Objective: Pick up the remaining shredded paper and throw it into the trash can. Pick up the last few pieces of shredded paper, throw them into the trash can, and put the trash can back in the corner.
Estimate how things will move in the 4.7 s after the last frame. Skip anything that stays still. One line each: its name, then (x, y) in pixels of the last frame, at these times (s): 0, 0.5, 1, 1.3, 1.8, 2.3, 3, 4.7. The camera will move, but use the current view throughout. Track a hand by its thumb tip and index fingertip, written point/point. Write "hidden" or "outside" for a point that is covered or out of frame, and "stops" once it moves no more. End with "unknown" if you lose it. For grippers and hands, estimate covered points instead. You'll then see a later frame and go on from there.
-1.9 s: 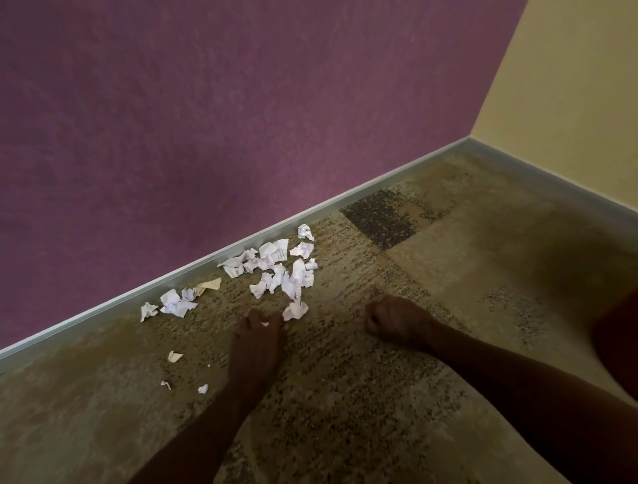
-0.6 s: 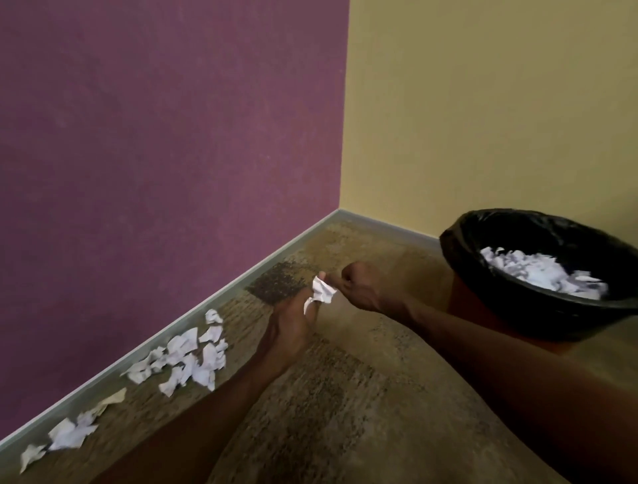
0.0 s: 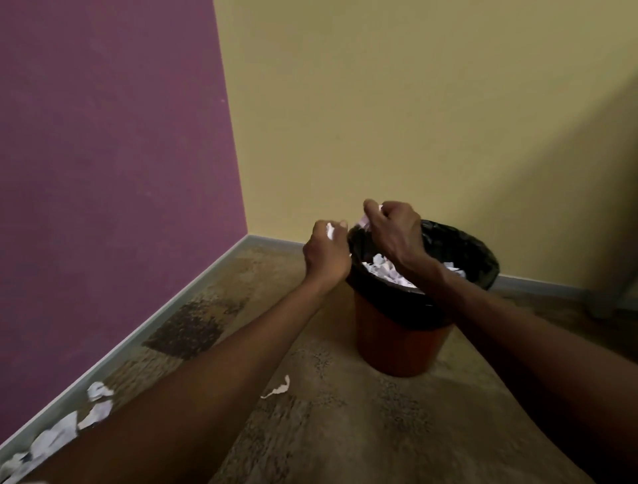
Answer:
left hand: (340, 221)/(338, 229) (371, 202)/(373, 227) (298, 262)/(311, 270) (240, 355)/(240, 366) (192, 483)/(173, 440) outside outside outside
right hand: (373, 202)/(376, 233) (422, 229)/(414, 236) (340, 235)/(346, 253) (280, 327)/(278, 326) (255, 400)/(267, 405) (189, 467)/(185, 469) outside outside

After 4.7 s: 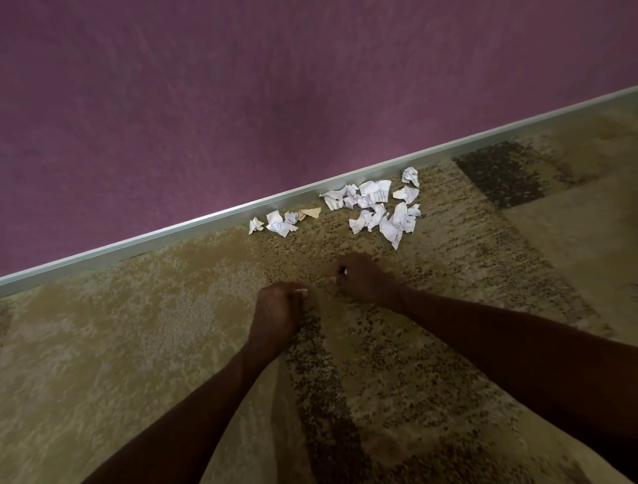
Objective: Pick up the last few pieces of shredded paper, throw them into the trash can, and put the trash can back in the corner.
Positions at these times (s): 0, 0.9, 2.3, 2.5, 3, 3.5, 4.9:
bunch of white paper scraps: (389, 222) (389, 222) (376, 230) (398, 221) (547, 147) outside hidden
left hand: (300, 287)/(306, 296) (361, 258)/(373, 248) (336, 269)/(327, 263) (354, 246)/(344, 244) (464, 174)/(466, 162) outside outside
right hand: (338, 278)/(338, 283) (357, 262)/(350, 261) (368, 241)/(373, 232) (386, 220)/(395, 225) (524, 137)/(534, 156) outside outside

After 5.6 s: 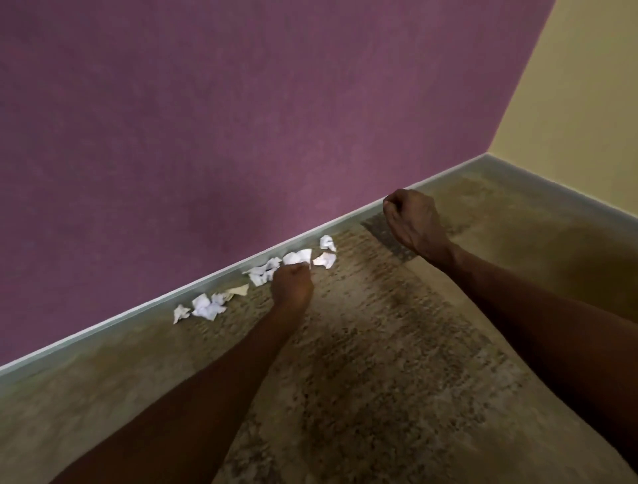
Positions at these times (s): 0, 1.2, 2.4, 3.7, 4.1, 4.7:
large bunch of white paper scraps: (293, 260) (259, 274) (348, 249) (407, 245) (483, 199) outside
bunch of white and yellow paper scraps: (209, 304) (238, 295) (276, 280) (320, 261) (410, 195) outside
left hand: (307, 267)/(313, 270) (238, 299)/(231, 276) (265, 276)/(273, 277) (314, 245)/(323, 265) (395, 181)/(410, 199) outside
right hand: (392, 202)/(387, 207) (243, 285)/(253, 269) (338, 238)/(339, 252) (402, 234)/(401, 249) (484, 188)/(476, 205) outside

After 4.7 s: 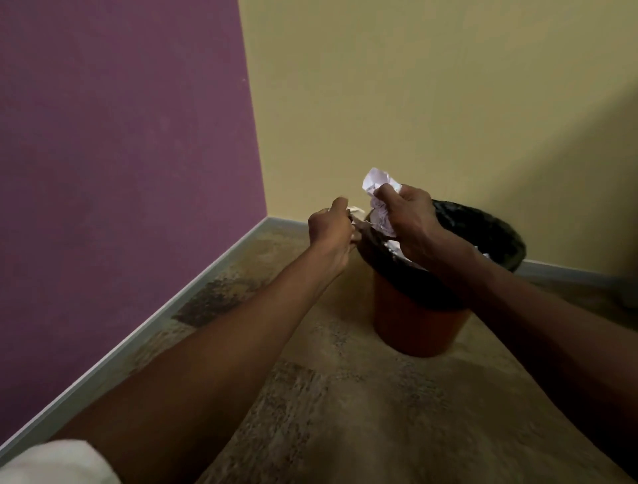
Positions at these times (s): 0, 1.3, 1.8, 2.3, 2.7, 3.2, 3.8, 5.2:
red trash can with black liner: (432, 279) (432, 279) (429, 265) (433, 257) (433, 262) (413, 250) (312, 181) (276, 196)
left hand: (347, 203)/(351, 216) (372, 215)/(365, 212) (368, 224)/(366, 234) (371, 233)/(357, 221) (372, 232)/(358, 226) (347, 217)/(348, 219) (253, 156)/(258, 151) (238, 195)/(229, 202)
right hand: (373, 187)/(372, 204) (485, 214)/(489, 222) (513, 242)/(511, 251) (518, 233)/(510, 250) (519, 236)/(515, 249) (494, 206)/(491, 224) (363, 150)/(352, 143) (313, 166)/(326, 164)

